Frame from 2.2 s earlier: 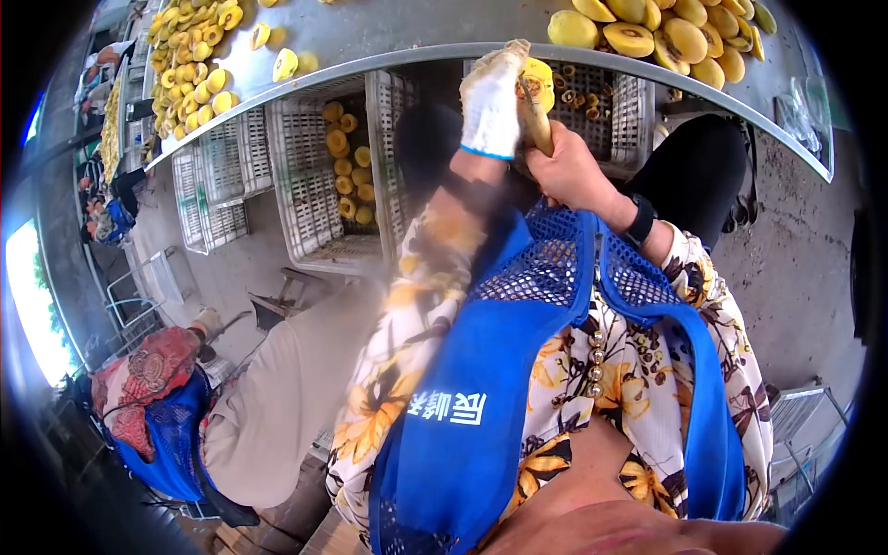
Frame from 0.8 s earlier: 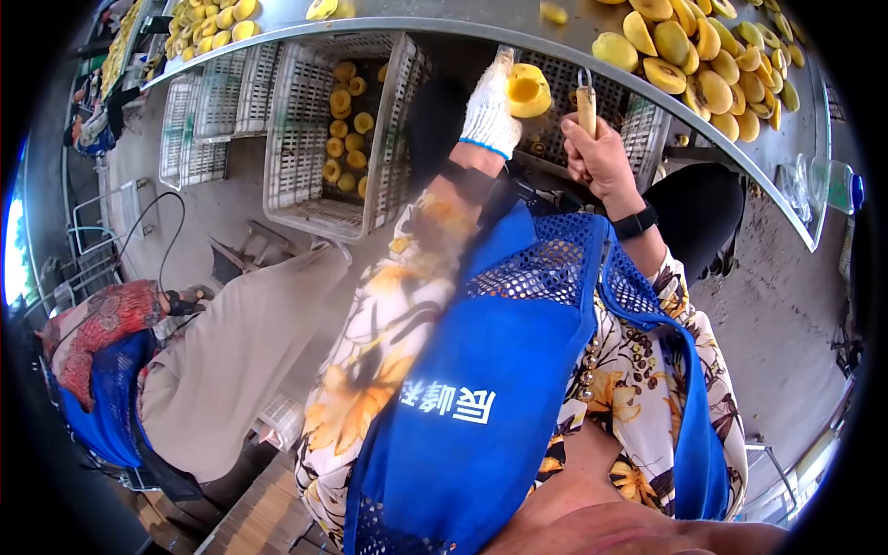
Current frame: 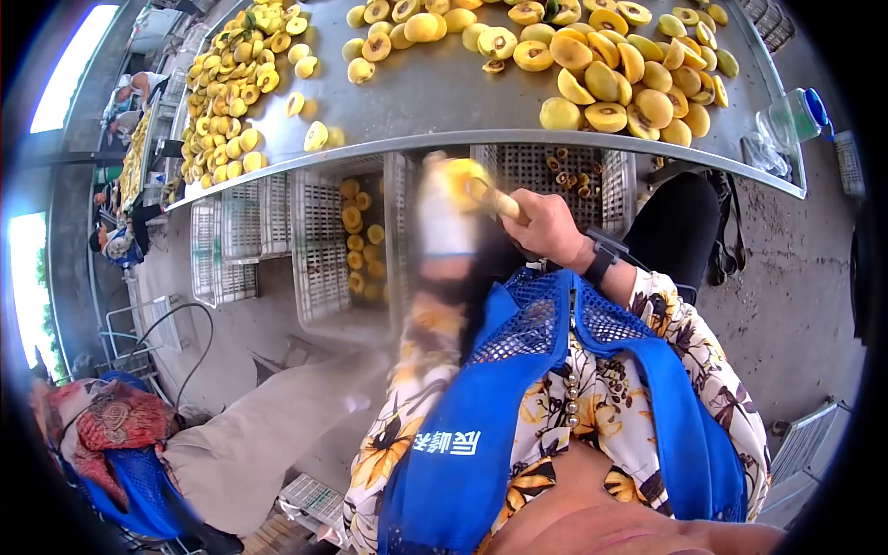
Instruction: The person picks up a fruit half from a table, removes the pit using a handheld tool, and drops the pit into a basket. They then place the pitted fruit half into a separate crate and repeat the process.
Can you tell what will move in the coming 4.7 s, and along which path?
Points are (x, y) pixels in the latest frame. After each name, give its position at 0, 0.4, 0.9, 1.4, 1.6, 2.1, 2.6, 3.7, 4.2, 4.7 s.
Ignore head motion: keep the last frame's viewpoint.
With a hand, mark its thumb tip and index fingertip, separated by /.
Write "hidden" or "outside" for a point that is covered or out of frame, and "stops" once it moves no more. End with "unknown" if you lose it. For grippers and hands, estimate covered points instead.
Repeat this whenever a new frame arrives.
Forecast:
wooden-handled pitting tool: (501, 203) (529, 182) (589, 147) (576, 133) (572, 115) (546, 139) (529, 173) (523, 202) (520, 210) (517, 210)
yellow peach half: (497, 43) (497, 43) (485, 53) (508, 113) (512, 113) (503, 143) (515, 158) (513, 173) (517, 184) (517, 185)
left hand: (440, 160)/(453, 165) (435, 62)/(418, 56) (474, 49)/(467, 48) (515, 111)/(508, 93) (517, 107)/(501, 81) (470, 127)/(497, 128) (486, 129)/(497, 127) (510, 154)/(512, 147) (516, 162)/(518, 160) (500, 149)/(513, 157)
right hand: (503, 216)/(515, 210) (527, 203)/(545, 201) (576, 165)/(587, 160) (560, 150)/(574, 142) (556, 135)/(567, 127) (532, 155)/(549, 140) (533, 201)/(548, 195) (515, 234)/(518, 228) (516, 233)/(519, 227) (510, 245)/(512, 237)

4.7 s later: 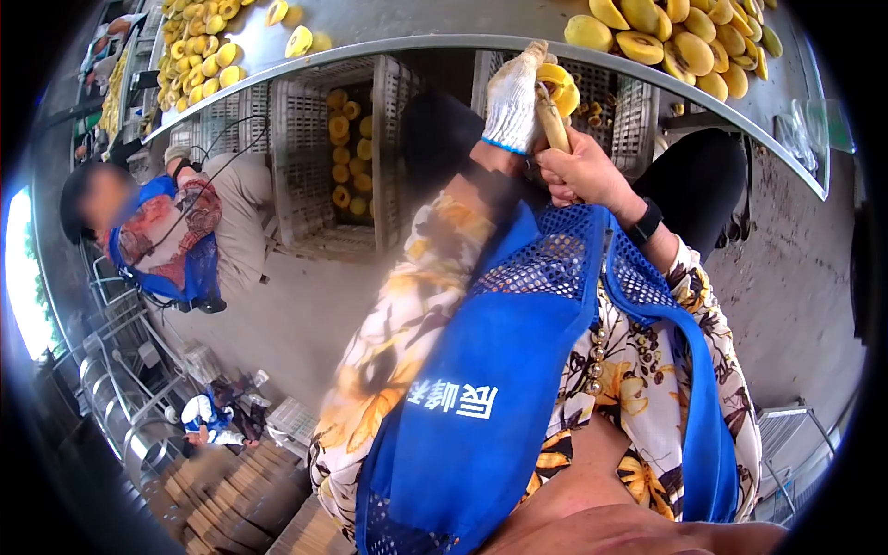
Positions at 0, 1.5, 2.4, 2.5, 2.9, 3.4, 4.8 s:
wooden-handled pitting tool: (551, 121) (558, 105) (566, 52) (573, 69) (565, 104) (559, 117) (542, 128)
yellow peach half: outside outside (527, 69) (528, 71) (547, 81) (540, 87) (538, 98)
left hand: (536, 51)/(549, 64) outside (484, 30)/(528, 48) (493, 35)/(529, 54) (534, 51)/(546, 66) (548, 53)/(545, 60) (539, 85)/(542, 89)
right hand: (538, 159)/(542, 150) (562, 129)/(576, 121) (549, 68)/(573, 52) (557, 89)/(582, 79) (562, 127)/(582, 124) (556, 138)/(565, 134) (530, 160)/(536, 154)

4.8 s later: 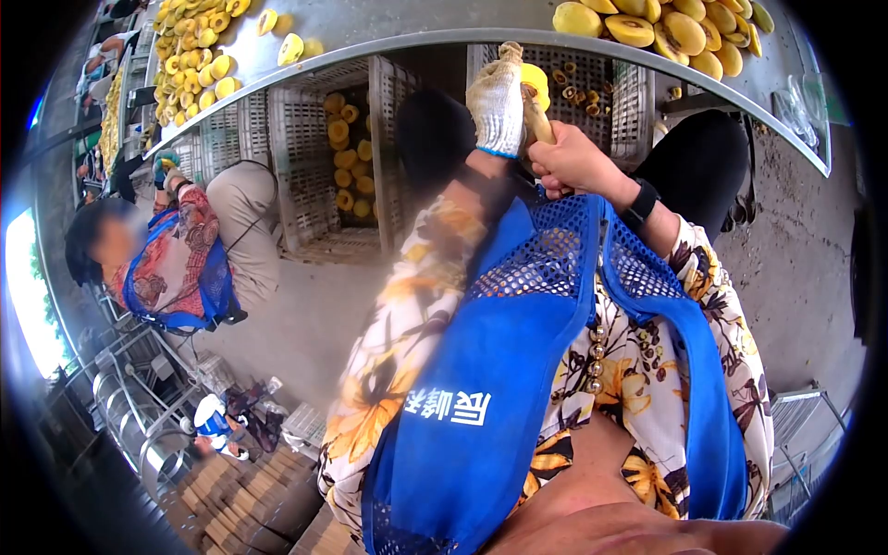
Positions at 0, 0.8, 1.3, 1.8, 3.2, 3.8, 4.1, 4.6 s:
wooden-handled pitting tool: (537, 119) (527, 117) (542, 119) (644, 88) (549, 97) (558, 96) (538, 110) (536, 116)
yellow peach half: outside outside outside outside (534, 75) (541, 64) (523, 81) (534, 82)
left hand: (531, 75)/(535, 79) (499, 57)/(531, 78) (367, 42)/(355, 41) outside (514, 44)/(524, 46) (528, 31)/(536, 43) (499, 39)/(519, 60) (527, 41)/(536, 59)
right hand: (527, 153)/(533, 146) (525, 146)/(519, 143) (538, 147)/(539, 144) (623, 99)/(626, 89) (559, 128)/(568, 116) (552, 123)/(553, 121) (538, 140)/(528, 134) (537, 143)/(535, 137)

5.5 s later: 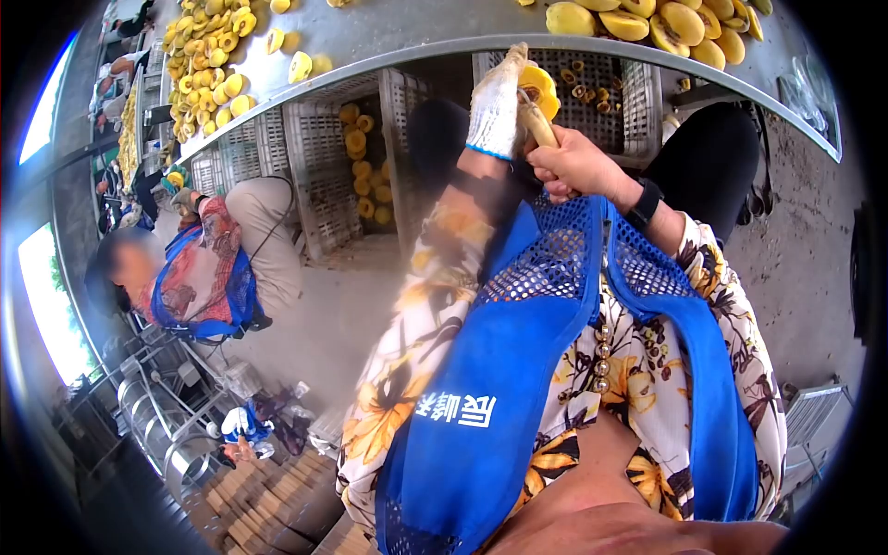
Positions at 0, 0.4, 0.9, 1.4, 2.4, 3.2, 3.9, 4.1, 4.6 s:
wooden-handled pitting tool: (537, 123) (534, 109) (567, 100) (634, 35) (564, 87) (547, 106) (545, 117) (544, 118) (556, 119)
yellow peach half: (537, 92) (498, 85) hidden hidden hidden hidden hidden hidden hidden
yellow peach half: outside outside outside outside (549, 55) (540, 78) (543, 84) (546, 89) hidden
left hand: (521, 48)/(533, 69) (460, 54)/(505, 67) outside outside (526, 37)/(540, 40) (547, 82)/(542, 67) (544, 84)/(533, 59) (526, 49)/(537, 63) (353, 61)/(346, 75)
right hand: (530, 157)/(529, 150) (523, 149)/(521, 142) (556, 121)/(561, 120) (613, 57)/(621, 56) (565, 116)/(581, 108) (541, 139)/(541, 136) (540, 149)/(536, 141) (540, 155)/(532, 145) (551, 144)/(558, 149)

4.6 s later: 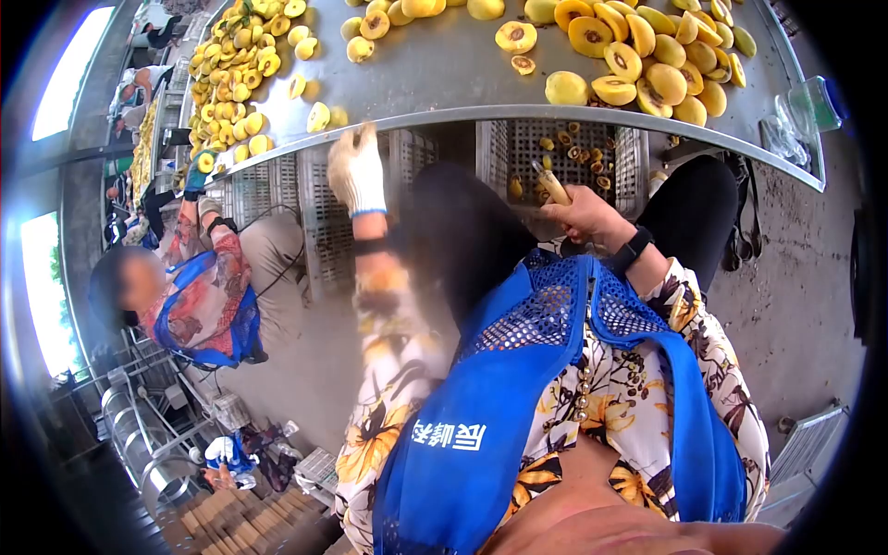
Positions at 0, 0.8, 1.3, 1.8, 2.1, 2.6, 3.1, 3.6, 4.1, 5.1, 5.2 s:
wooden-handled pitting tool: (551, 185) (606, 117) (572, 151) (557, 172) (555, 189) (545, 197) (544, 205) (614, 164) (582, 140) (581, 139) (573, 152)
yellow peach half: (515, 36) (588, 127) (532, 150) (543, 149) (535, 164) (542, 168) (423, 168) hidden hidden hidden hidden
yellow peach half: (566, 89) (566, 89) (566, 89) (566, 89) (566, 89) (566, 89) (566, 89) (554, 117) (540, 149) (527, 146) (526, 143)
left hand: (375, 123)/(367, 134) (596, 139)/(595, 101) (513, 127)/(530, 134) (538, 135)/(542, 136) (530, 133)/(541, 133) (543, 157)/(543, 162) (397, 141)/(419, 149) (586, 86)/(576, 82) (508, 101)/(544, 121) (493, 124)/(528, 131) (494, 122)/(526, 128)
right hand: (545, 208)/(551, 212) (609, 126)/(593, 127) (563, 170)/(581, 159) (560, 199)/(573, 192) (554, 209)/(562, 204) (537, 227)/(537, 222) (543, 228)/(545, 228) (598, 182)/(596, 182) (559, 164)/(570, 132) (571, 157)/(585, 137) (568, 173)/(582, 153)

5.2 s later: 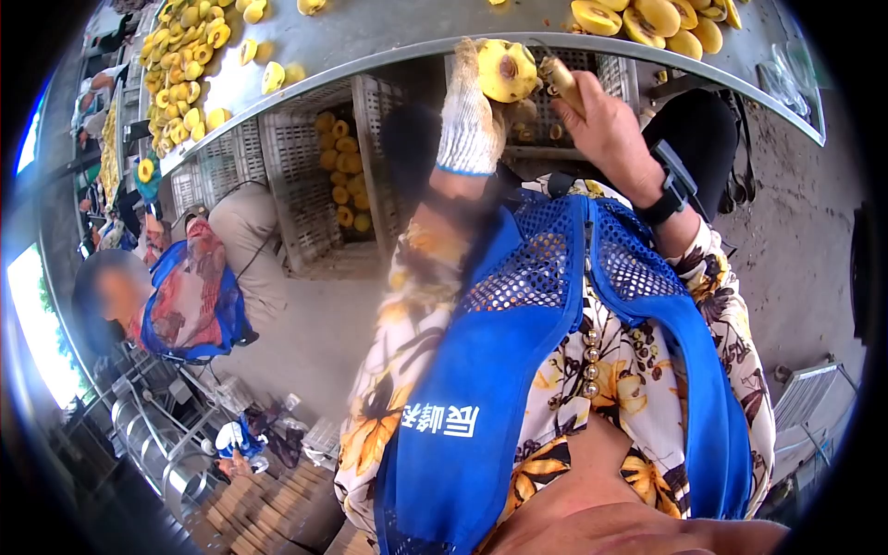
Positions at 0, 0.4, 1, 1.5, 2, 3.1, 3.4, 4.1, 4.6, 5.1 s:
wooden-handled pitting tool: (561, 80) (556, 61) (553, 93) (546, 94) (545, 125) (531, 135) (529, 136) (526, 132) (510, 126) (519, 113)
yellow peach half: (505, 71) (538, 89) (505, 77) (526, 74) (534, 89) (521, 100) (524, 99) (526, 97) (512, 93) (366, 137)
left hand: (465, 50)/(503, 56) (532, 77)/(540, 65) (461, 50)/(496, 58) (506, 54)/(517, 57) (527, 62)/(530, 69) (502, 60)/(517, 77) (516, 69)/(516, 73) (496, 65)/(518, 75) (482, 57)/(504, 70) (328, 117)/(357, 115)
right hand: (555, 104)/(570, 82) (552, 84)/(559, 62) (537, 111)/(562, 111) (547, 119)/(564, 116) (548, 147)/(552, 134) (527, 159)/(527, 149) (532, 163)/(537, 143) (516, 168)/(513, 159) (509, 163)/(503, 158) (519, 142)/(521, 138)

